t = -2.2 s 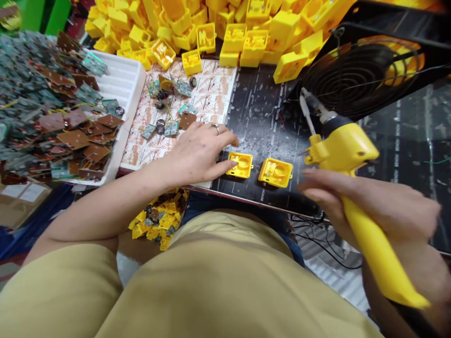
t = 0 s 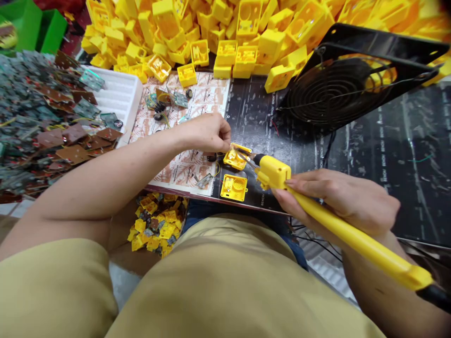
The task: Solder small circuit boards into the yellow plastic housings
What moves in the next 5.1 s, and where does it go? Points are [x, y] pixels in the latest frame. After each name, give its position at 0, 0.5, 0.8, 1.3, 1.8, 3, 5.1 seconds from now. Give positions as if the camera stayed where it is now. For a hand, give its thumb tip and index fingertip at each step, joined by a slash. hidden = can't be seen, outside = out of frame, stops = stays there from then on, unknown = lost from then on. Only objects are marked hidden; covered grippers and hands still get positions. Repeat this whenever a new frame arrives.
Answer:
yellow soldering gun: [292, 188] [307, 187] [300, 187] [311, 184] [311, 187] [295, 196] hidden
yellow plastic housing: [234, 188] [234, 188] [234, 188] [234, 188] [234, 188] [234, 188] [204, 195]
yellow plastic housing: [237, 157] [237, 157] [237, 157] [237, 157] [237, 157] [237, 157] [211, 171]
left hand: [225, 150]/[223, 152] [224, 151]/[222, 152] [224, 151]/[221, 152] [226, 146]/[225, 147] [224, 152]/[224, 156] [221, 159]/[219, 161] [208, 212]/[221, 190]
right hand: [278, 192]/[292, 197] [292, 188]/[300, 197] [287, 190]/[300, 196] [299, 184]/[310, 183] [303, 190]/[327, 163] [286, 202]/[293, 200] unknown

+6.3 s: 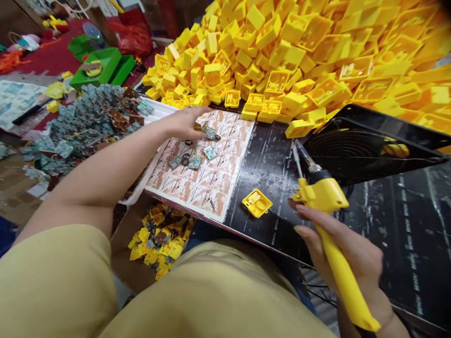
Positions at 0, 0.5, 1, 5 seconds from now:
yellow soldering gun: [328, 214] [284, 200] [308, 212] [348, 273]
yellow plastic housing: [256, 203] [260, 206] [268, 217] [256, 210]
small circuit board with wires: [203, 129] [230, 119] [250, 194] hidden
left hand: [204, 134]/[210, 115] [231, 127]/[232, 133] [255, 180]/[254, 184] [246, 196]/[246, 197]
right hand: [297, 221]/[293, 209] [254, 213]/[258, 201] [256, 225]/[275, 213] [337, 278]/[353, 255]

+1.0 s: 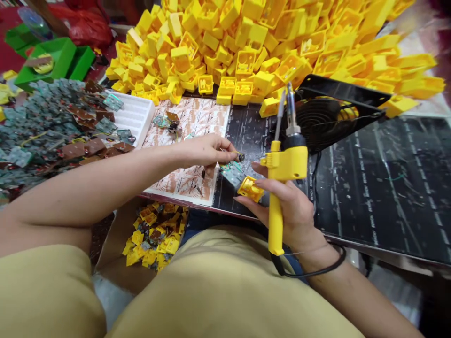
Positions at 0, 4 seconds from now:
yellow soldering gun: [283, 177] [320, 222]
left hand: [236, 159]/[235, 163] [231, 177]/[231, 178]
right hand: [241, 200]/[254, 182] [312, 228]/[322, 206]

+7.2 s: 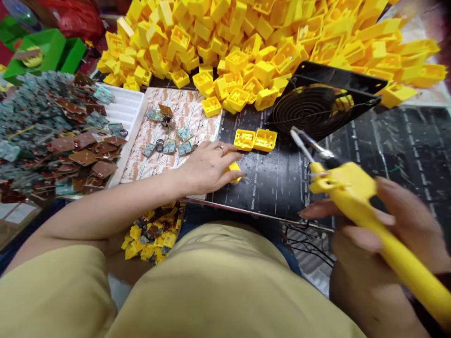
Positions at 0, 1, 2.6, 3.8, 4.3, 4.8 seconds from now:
yellow soldering gun: hidden [270, 176] hidden [275, 214] hidden hidden
yellow plastic housing: [235, 172] [226, 169] [223, 182] stops
left hand: [242, 176]/[237, 160] [223, 180]/[222, 170] [214, 174]/[217, 171] [213, 175]/[210, 177] stops

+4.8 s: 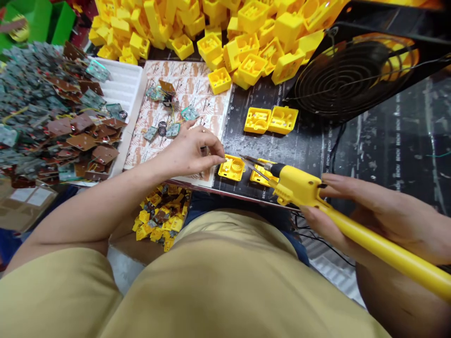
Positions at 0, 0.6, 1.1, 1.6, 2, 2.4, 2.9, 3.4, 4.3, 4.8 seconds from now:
yellow soldering gun: hidden [297, 212] [291, 214] [304, 209] [298, 210] [307, 185] [316, 160] [304, 158] [281, 164] [267, 156]
yellow plastic housing: [231, 168] [231, 168] [231, 168] [231, 168] [231, 168] [231, 168] [161, 208] hidden hidden hidden
yellow plastic housing: [264, 174] [264, 174] [264, 174] [264, 174] [264, 174] [264, 174] [264, 174] [260, 173] [244, 177] [236, 168]
small circuit board with wires: [189, 114] [189, 114] [189, 114] [189, 114] [189, 114] [189, 114] [189, 114] [182, 79] [181, 160] [189, 153]
left hand: [221, 160]/[217, 160] [219, 166]/[217, 170] [221, 165]/[216, 170] [221, 165]/[218, 170] [222, 168]/[218, 171] [218, 153]/[222, 149] [183, 183]/[194, 170] [194, 88]/[188, 71] [179, 165]/[188, 154] [202, 153]/[202, 155]

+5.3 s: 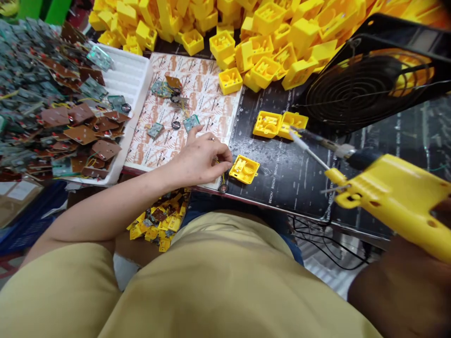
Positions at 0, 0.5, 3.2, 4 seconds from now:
yellow soldering gun: [298, 187] [323, 221] [315, 224] hidden

